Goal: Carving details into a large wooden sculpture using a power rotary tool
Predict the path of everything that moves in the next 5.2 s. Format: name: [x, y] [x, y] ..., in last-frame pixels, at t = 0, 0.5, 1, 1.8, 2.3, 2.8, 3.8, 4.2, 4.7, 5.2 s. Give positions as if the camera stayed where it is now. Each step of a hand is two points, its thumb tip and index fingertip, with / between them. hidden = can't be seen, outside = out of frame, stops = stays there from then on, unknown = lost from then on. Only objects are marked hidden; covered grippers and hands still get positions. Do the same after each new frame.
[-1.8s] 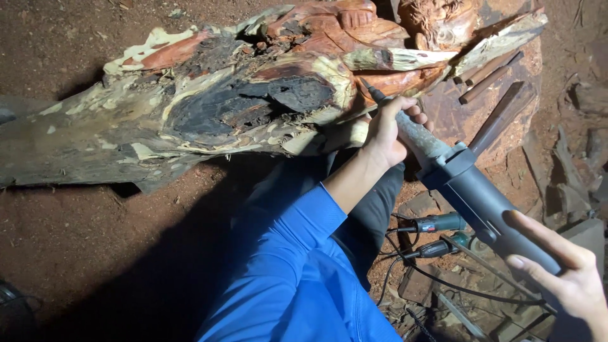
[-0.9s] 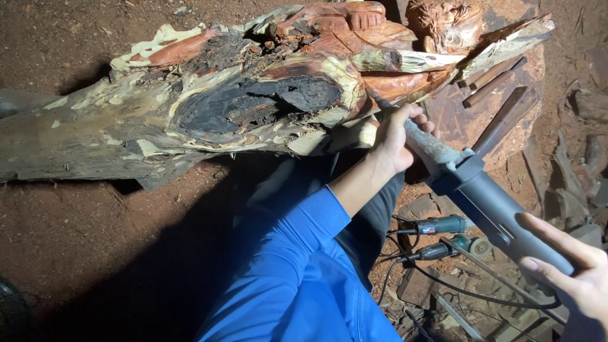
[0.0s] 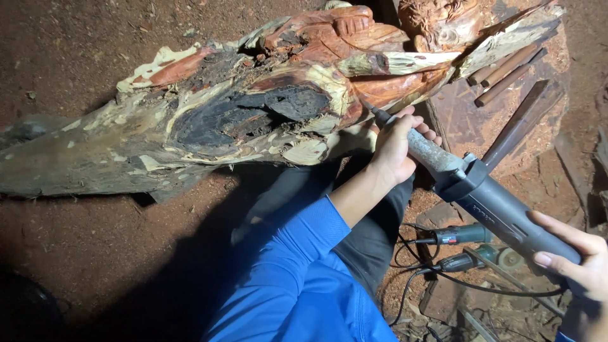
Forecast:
black and silver rotary grinder: [472, 186] [471, 182] [461, 182] [424, 183] [422, 187] [412, 190] [419, 193] [456, 170] [464, 165] [465, 170]
left hand: [416, 119]/[414, 105] [418, 117]/[415, 104] [418, 119]/[411, 104] [419, 124]/[404, 110] [438, 132]/[412, 107] [432, 130]/[416, 123] [431, 118]/[418, 106] [431, 89]/[426, 94] [426, 91]/[425, 93] [431, 96]/[427, 100]
right hand: [538, 262]/[536, 214] [537, 246]/[529, 203] [513, 235]/[501, 197] [448, 234]/[449, 203] [431, 236]/[438, 208] [416, 237]/[424, 207] [425, 271]/[436, 238] [491, 259]/[501, 213] [507, 257]/[517, 203] [497, 262]/[514, 205]

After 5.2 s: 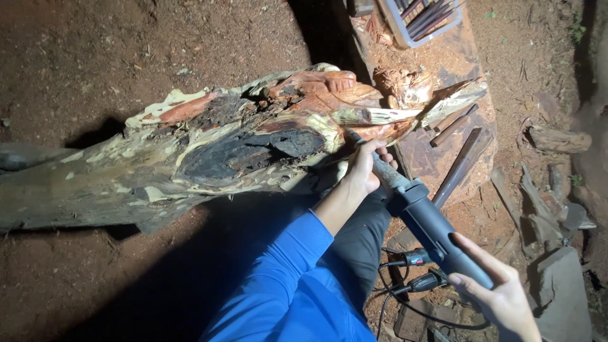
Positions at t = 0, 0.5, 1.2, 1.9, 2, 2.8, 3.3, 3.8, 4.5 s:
black and silver rotary grinder: [415, 203] [419, 211] [402, 215] [412, 222] [407, 222] [405, 221] [392, 227] [384, 227] [377, 237]
left hand: [382, 142]/[379, 145] [402, 145]/[401, 152] [380, 151]/[378, 154] [405, 157]/[403, 160] [398, 158]/[397, 160] [398, 156]/[396, 159] [387, 163]/[386, 164] [383, 165]/[380, 165] [397, 180]/[407, 177]
right hand: [449, 282]/[455, 231] [442, 296]/[459, 250] [426, 297]/[439, 252] [426, 306]/[443, 267] [423, 305]/[439, 265] [420, 303]/[434, 264] [406, 306]/[419, 268] [393, 304]/[405, 268] [356, 319]/[380, 283]

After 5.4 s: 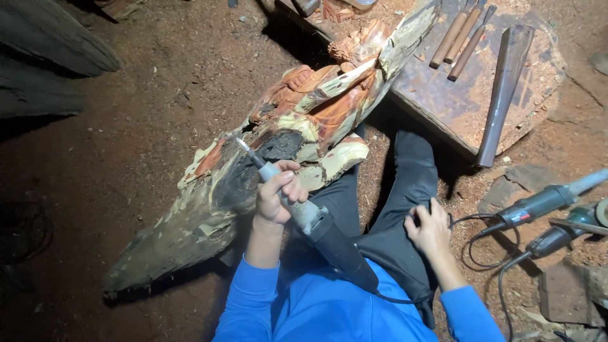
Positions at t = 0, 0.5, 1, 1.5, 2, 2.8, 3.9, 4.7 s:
black and silver rotary grinder: [314, 224] [321, 215] [407, 176] [404, 167] [399, 169] [395, 184] [358, 195] [372, 210]
left hand: [291, 175]/[297, 166] [299, 168]/[302, 160] [357, 126]/[376, 123] [357, 131]/[354, 119] [368, 132]/[358, 122] [370, 139]/[350, 124] [333, 138]/[332, 134] [348, 163]/[354, 146]
right hand: [407, 219]/[414, 213] [400, 262]/[401, 230] [470, 221]/[463, 189] [467, 201]/[453, 171] [448, 200]/[433, 176] [444, 232]/[433, 196] [393, 276]/[405, 229] [404, 292]/[414, 247]

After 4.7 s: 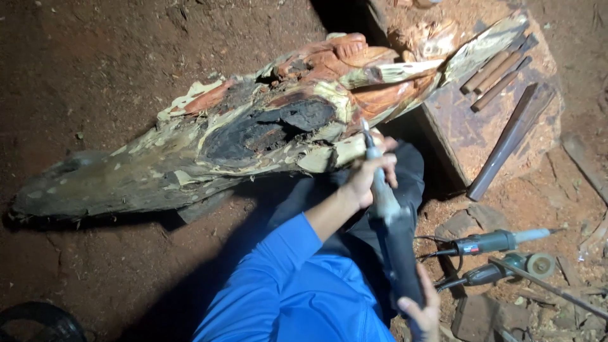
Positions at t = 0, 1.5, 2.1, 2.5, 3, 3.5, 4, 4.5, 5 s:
black and silver rotary grinder: [391, 217] [385, 188] [374, 201] [377, 195] [382, 178] [389, 179] [395, 181] [402, 176] [396, 180]
left hand: [390, 162]/[396, 144] [412, 140]/[411, 137] [406, 161]/[409, 160] [408, 142]/[411, 139] [412, 125]/[403, 119] [419, 128]/[406, 125] [430, 131]/[419, 131] [438, 129]/[432, 133] [435, 135]/[423, 125]
right hand: [400, 305]/[416, 261] [365, 248]/[392, 212] [353, 251]/[363, 218] [363, 263]/[379, 209] [364, 243]/[381, 200] [372, 245]/[381, 202] [374, 244]/[383, 202] [377, 241]/[393, 197] [371, 248]/[381, 207]

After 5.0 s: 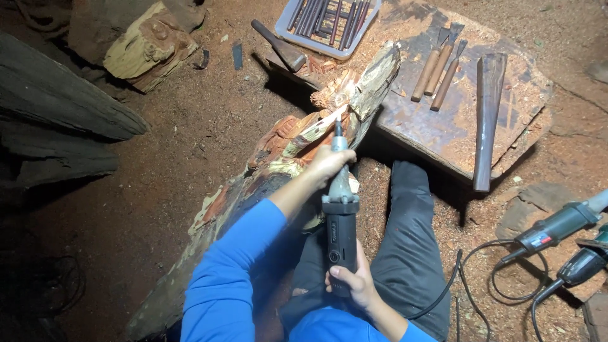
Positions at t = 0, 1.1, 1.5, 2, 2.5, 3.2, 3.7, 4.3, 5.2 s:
black and silver rotary grinder: [340, 205] [345, 205] [336, 228] [350, 234] [366, 241] [358, 238] [352, 239] [373, 236] [395, 216]
left hand: [353, 158]/[349, 154] [358, 156]/[351, 143] [341, 177]/[346, 171] [353, 183]/[345, 191] [368, 187]/[374, 185] [332, 197]/[338, 193] [332, 199]/[337, 192] [355, 192]/[359, 190] [374, 184]/[367, 188]
right hand: [336, 271]/[342, 233] [343, 272]/[351, 231] [342, 293]/[343, 253] [348, 296]/[352, 267] [364, 304]/[373, 268] [379, 293]/[382, 251] [371, 297]/[376, 253] [391, 296]/[399, 252] [420, 258]/[415, 219]

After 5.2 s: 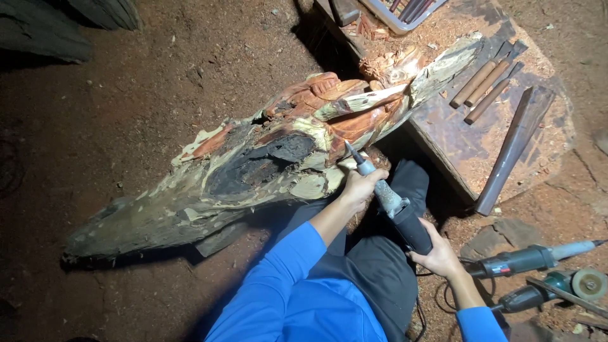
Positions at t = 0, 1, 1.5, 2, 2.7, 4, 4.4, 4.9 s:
black and silver rotary grinder: [398, 210] [410, 201] [424, 189] [429, 178] [361, 225] [356, 224] [354, 226] [394, 229]
left hand: [392, 174]/[381, 175] [402, 164]/[392, 163] [392, 154]/[394, 154] [387, 143]/[396, 140] [356, 178]/[360, 173] [357, 171]/[358, 167] [359, 173]/[352, 175] [385, 176]/[385, 180]
right hand: [406, 255]/[413, 218] [420, 250]/[427, 210] [462, 238]/[454, 191] [480, 230]/[472, 180] [359, 285]/[377, 247] [348, 287]/[366, 249] [345, 286]/[365, 252] [393, 286]/[417, 247]

